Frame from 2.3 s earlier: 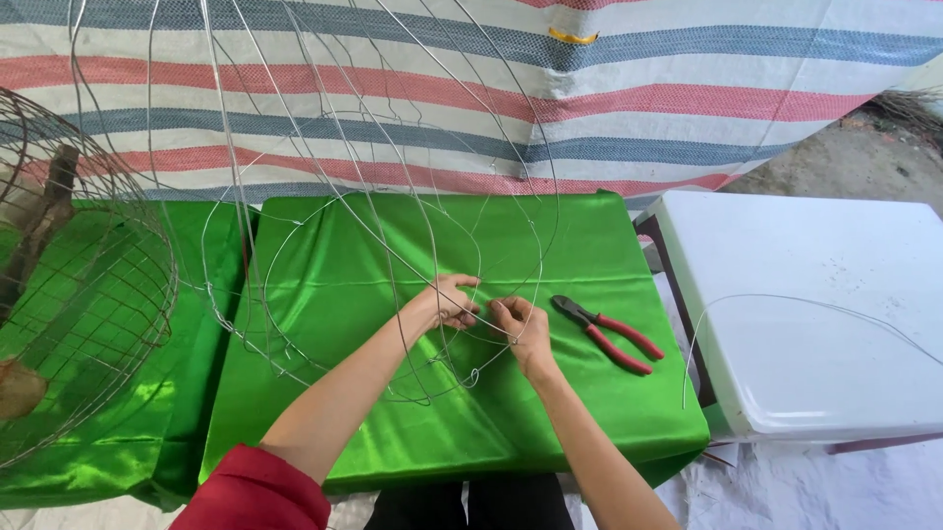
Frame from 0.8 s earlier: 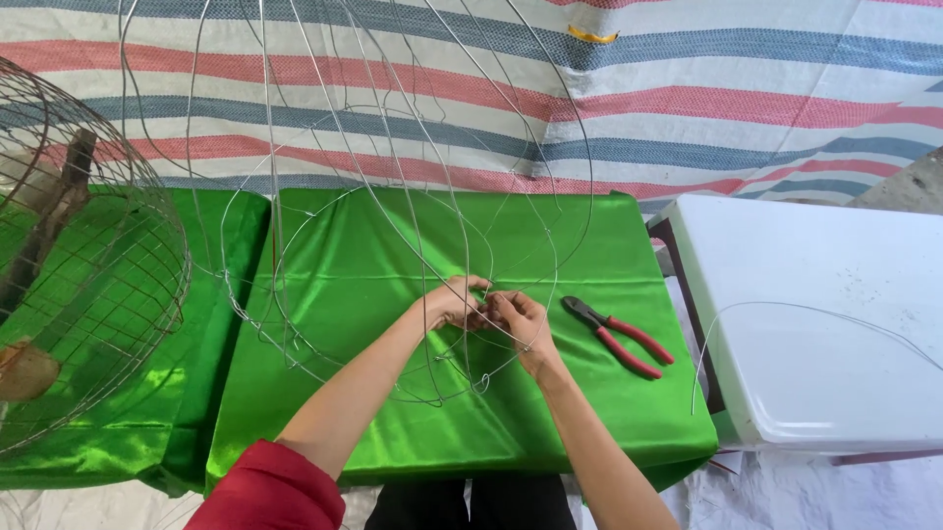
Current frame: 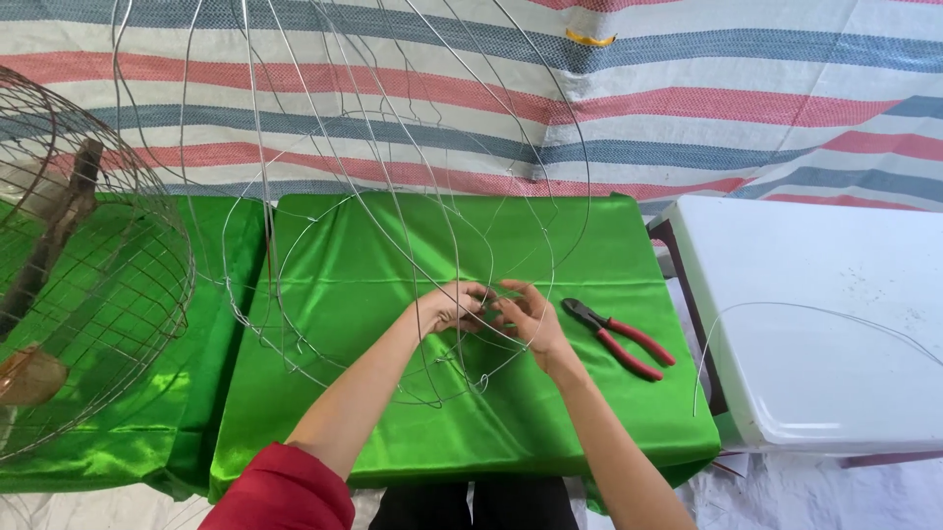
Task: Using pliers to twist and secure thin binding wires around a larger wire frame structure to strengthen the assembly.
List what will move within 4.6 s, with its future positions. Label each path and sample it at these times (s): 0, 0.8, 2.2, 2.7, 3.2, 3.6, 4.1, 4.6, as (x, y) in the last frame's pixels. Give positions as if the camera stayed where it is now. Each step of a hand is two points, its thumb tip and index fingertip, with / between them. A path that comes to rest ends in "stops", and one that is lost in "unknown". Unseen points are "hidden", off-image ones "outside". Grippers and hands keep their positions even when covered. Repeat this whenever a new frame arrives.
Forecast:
silver wire cage frame: (371, 203) (367, 184) (399, 188) (393, 188) (392, 187) (390, 185) stops
left hand: (481, 305)/(494, 290) (490, 283)/(498, 264) (495, 280)/(502, 263) (497, 282)/(504, 263) (497, 283)/(503, 264) (497, 281)/(503, 263) stops
right hand: (498, 302)/(503, 282) (558, 251)/(549, 227) (569, 252)/(562, 252) (572, 249)/(557, 247) (574, 269)/(556, 244) (571, 267)/(558, 251) (505, 277)/(504, 279) (501, 273)/(503, 277)

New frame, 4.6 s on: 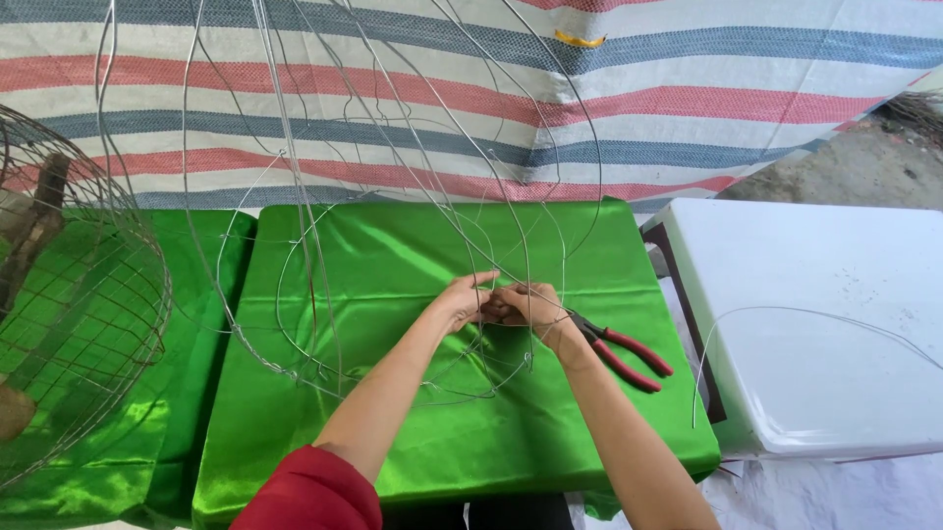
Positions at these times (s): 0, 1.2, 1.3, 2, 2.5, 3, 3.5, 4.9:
silver wire cage frame: (368, 200) (368, 189) (370, 186) (351, 171) (347, 183) (326, 170) (313, 170) (321, 177)
left hand: (490, 295)/(497, 270) (488, 289)/(487, 286) (487, 288)/(486, 283) (556, 265)/(553, 259) (557, 261)/(554, 252) (553, 242)/(552, 237) (556, 235)/(553, 231) (557, 241)/(556, 241)
right hand: (493, 291)/(495, 294) (529, 291)/(528, 291) (543, 275)/(537, 281) (524, 280)/(521, 273) (519, 284)/(514, 289) (535, 264)/(527, 267) (556, 245)/(552, 234) (513, 293)/(506, 300)

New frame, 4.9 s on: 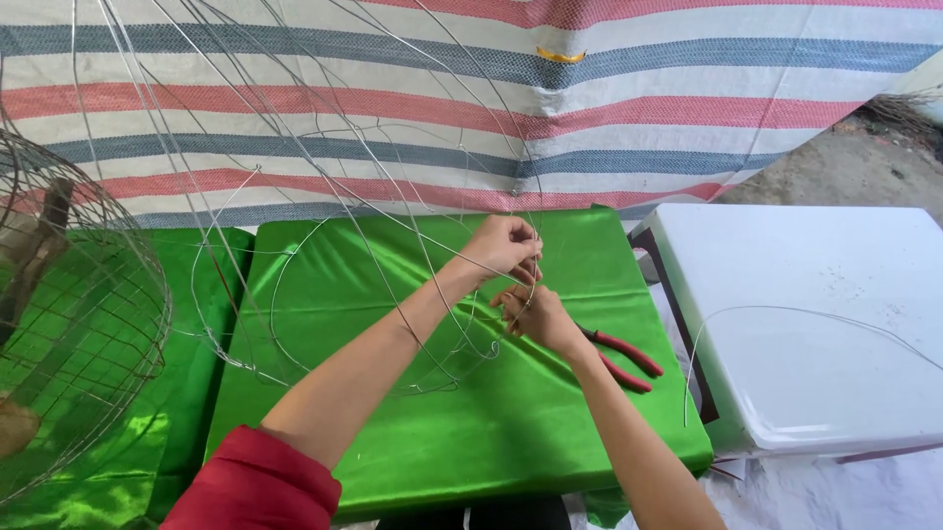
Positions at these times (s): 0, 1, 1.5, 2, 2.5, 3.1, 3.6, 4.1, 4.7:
silver wire cage frame: (312, 191) (341, 214) (343, 211) (353, 211) (358, 210) (360, 209) (368, 212) (348, 216) (349, 217)
left hand: (541, 246)/(541, 246) (544, 262)/(549, 255) (542, 262)/(547, 254) (536, 267)/(542, 262) (474, 306)/(490, 295) (471, 305)/(487, 286) (476, 317)/(477, 300) (468, 314)/(472, 313) (467, 326)/(472, 326)
right hand: (502, 298)/(496, 305) (486, 298)/(479, 309) (477, 317)/(474, 318) (477, 312)/(470, 316) (475, 310)/(468, 309) stops

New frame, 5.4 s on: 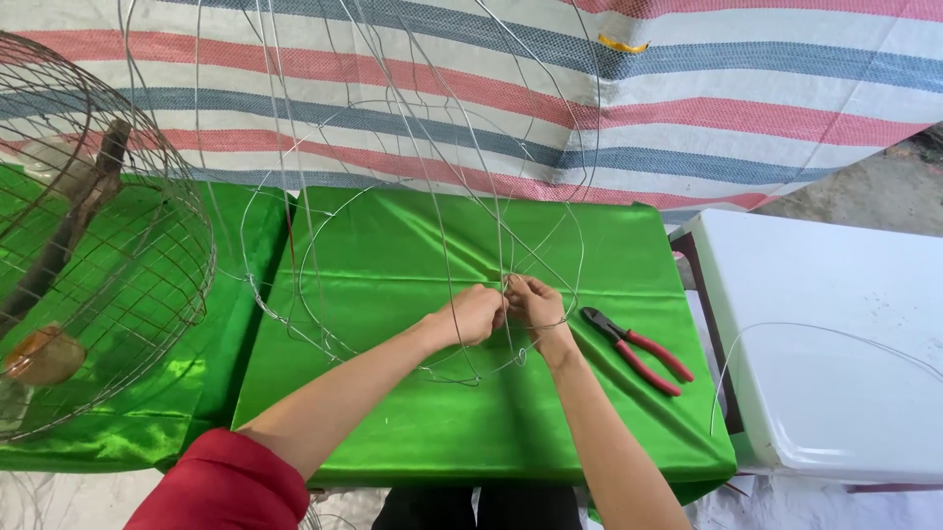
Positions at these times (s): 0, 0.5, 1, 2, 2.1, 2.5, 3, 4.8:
silver wire cage frame: (380, 183) (381, 180) (396, 183) (403, 183) (402, 182) (405, 181) (389, 173) (439, 179)
left hand: (492, 329)/(497, 332) (481, 323)/(488, 328) (478, 324)/(487, 316) (476, 324)/(489, 307) (475, 324)/(488, 309) (476, 325)/(488, 309) (477, 328)/(486, 307) (184, 15)/outside
right hand: (508, 278)/(504, 279) (513, 282)/(505, 282) (509, 283)/(505, 284) (511, 283)/(506, 286) (511, 281)/(505, 285) (508, 281)/(505, 284) (506, 284)/(506, 286) (501, 304)/(502, 293)

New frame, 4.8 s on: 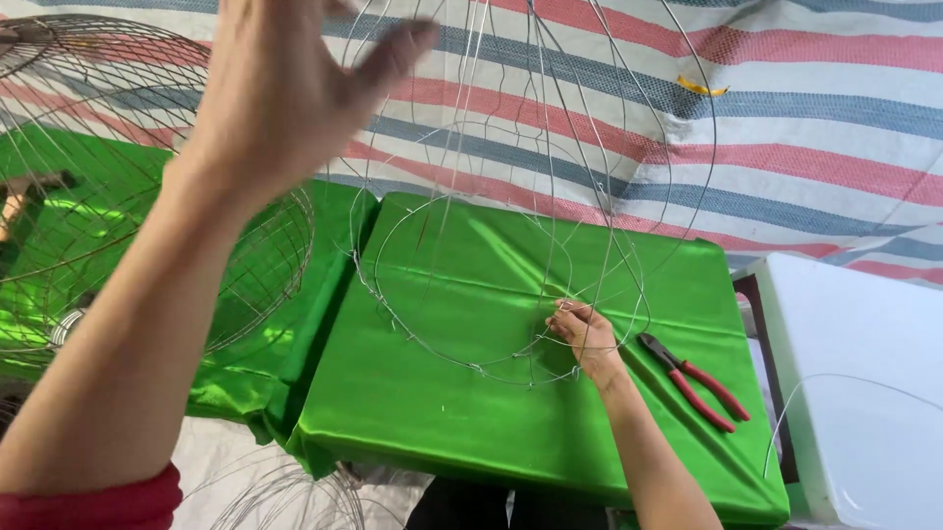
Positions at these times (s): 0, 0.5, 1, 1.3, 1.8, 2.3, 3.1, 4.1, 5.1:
silver wire cage frame: (516, 191) (527, 196) (526, 185) (527, 193) (532, 190) (526, 189) (520, 185) (517, 181) (500, 180)
left hand: (429, 37)/outside (424, 18)/(446, 35) (452, 61)/(472, 73) (448, 84)/(471, 65) (438, 72)/(469, 86) (418, 94)/(442, 97) (419, 118)/(445, 122) (411, 122)/(437, 130) (589, 394)/(587, 386)
right hand: (560, 313)/(561, 303) (568, 317)/(566, 307) (601, 298)/(597, 290) (598, 302)/(595, 292) stops

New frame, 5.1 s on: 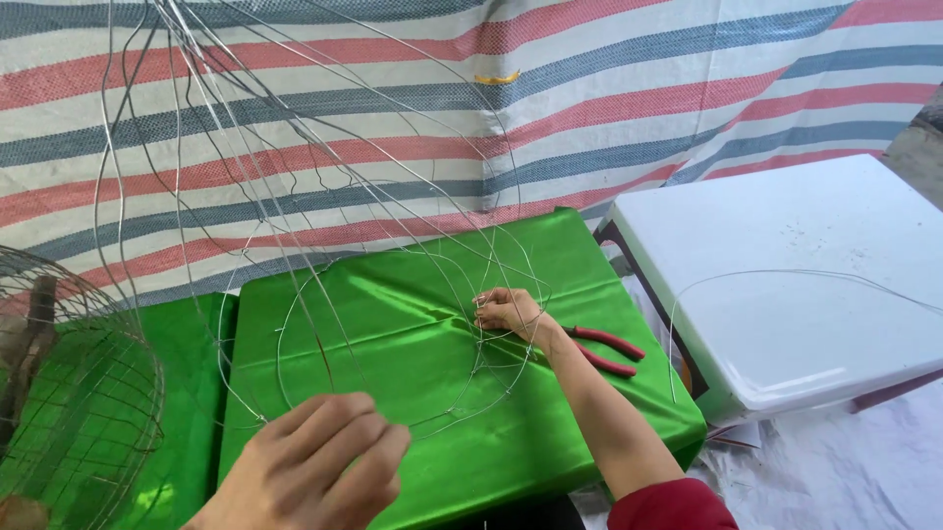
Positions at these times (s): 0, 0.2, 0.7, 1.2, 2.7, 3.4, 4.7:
left hand: (394, 456)/(395, 445) (383, 425)/(402, 402) (439, 336)/(441, 347) (488, 293)/(476, 307) (491, 225)/(492, 231) (484, 297)/(474, 300) (480, 279)/(480, 286)

